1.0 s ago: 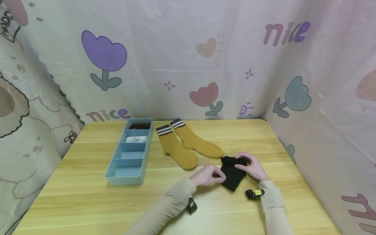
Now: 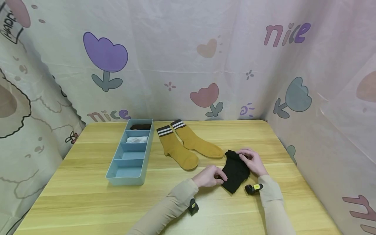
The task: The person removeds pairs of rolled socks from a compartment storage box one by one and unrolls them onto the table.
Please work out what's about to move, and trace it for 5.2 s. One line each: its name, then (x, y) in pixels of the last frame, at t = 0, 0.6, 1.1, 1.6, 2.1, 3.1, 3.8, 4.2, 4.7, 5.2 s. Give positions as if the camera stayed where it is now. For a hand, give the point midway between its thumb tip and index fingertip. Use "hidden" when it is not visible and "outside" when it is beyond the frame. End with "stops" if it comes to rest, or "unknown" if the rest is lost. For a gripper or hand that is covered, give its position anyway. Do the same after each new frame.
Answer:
black sock: (236, 172) (236, 170) (236, 169) (235, 168) (235, 167) (236, 165) (236, 165) (240, 166) (246, 169) (248, 168)
black sock: (236, 173) (236, 172) (236, 170) (236, 169) (236, 168) (237, 167) (236, 167) (240, 167) (246, 171) (248, 170)
left hand: (222, 184) (222, 184) (222, 184) (222, 184) (222, 184) (222, 184) (222, 183) (223, 181) (226, 178) (226, 167)
right hand: (235, 155) (233, 153) (234, 148) (232, 147) (234, 143) (233, 142) (234, 144) (242, 147) (254, 153) (262, 157)

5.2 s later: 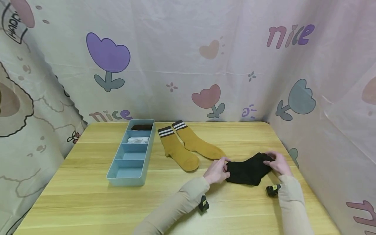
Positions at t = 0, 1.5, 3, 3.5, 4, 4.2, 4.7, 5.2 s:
black sock: (250, 170) (259, 172) (230, 143) (226, 141) (223, 140) (222, 140) (224, 140) (231, 137)
black sock: (250, 172) (257, 174) (228, 145) (223, 143) (220, 142) (220, 142) (221, 142) (226, 145)
left hand: (227, 169) (233, 153) (214, 136) (207, 136) (206, 132) (206, 132) (207, 131) (214, 128)
right hand: (263, 159) (277, 176) (241, 149) (236, 149) (232, 150) (232, 150) (232, 148) (243, 143)

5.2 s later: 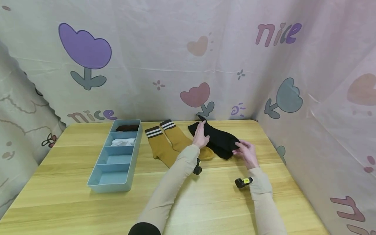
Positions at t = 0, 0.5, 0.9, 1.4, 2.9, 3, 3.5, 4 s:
black sock: (221, 136) (228, 137) stops
left hand: (203, 128) (213, 132) (216, 142) (218, 139) stops
right hand: (233, 143) (242, 142) (248, 142) (248, 144) (238, 146) (237, 145) (233, 144) (225, 142)

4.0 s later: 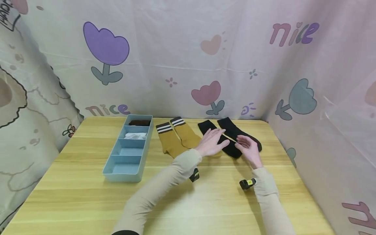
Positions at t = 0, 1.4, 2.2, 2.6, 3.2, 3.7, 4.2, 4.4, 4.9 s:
left hand: (224, 136) (160, 139) (110, 143) (109, 147) (109, 149) stops
right hand: (234, 141) (194, 142) (161, 141) (149, 137) (131, 131) (122, 129) (122, 135) (123, 136) (123, 138)

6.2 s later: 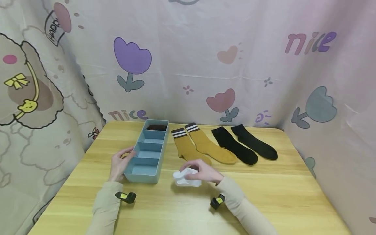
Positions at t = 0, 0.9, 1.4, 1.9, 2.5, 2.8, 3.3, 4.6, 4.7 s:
pair of white socks: (187, 178) (198, 187) (198, 187) (200, 190) (199, 188) (199, 188) (198, 192) (195, 193) (195, 193)
left hand: (129, 150) (178, 181) (186, 193) (185, 195) (186, 195) (186, 197) (184, 202) (190, 202) (189, 203)
right hand: (178, 176) (190, 186) (190, 187) (196, 189) (195, 188) (199, 184) (196, 186) (196, 183) (195, 181)

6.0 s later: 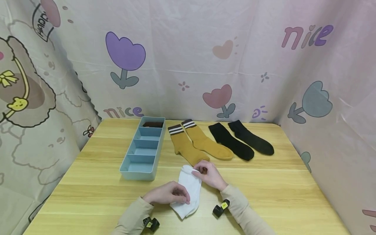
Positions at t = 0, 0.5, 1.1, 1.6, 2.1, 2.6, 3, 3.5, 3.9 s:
left hand: (184, 204) (184, 204) (182, 204) (176, 199) (174, 190) (172, 183) (171, 179) (172, 176) (172, 176)
right hand: (189, 173) (187, 172) (192, 170) (198, 181) (204, 194) (206, 200) (206, 204) stops

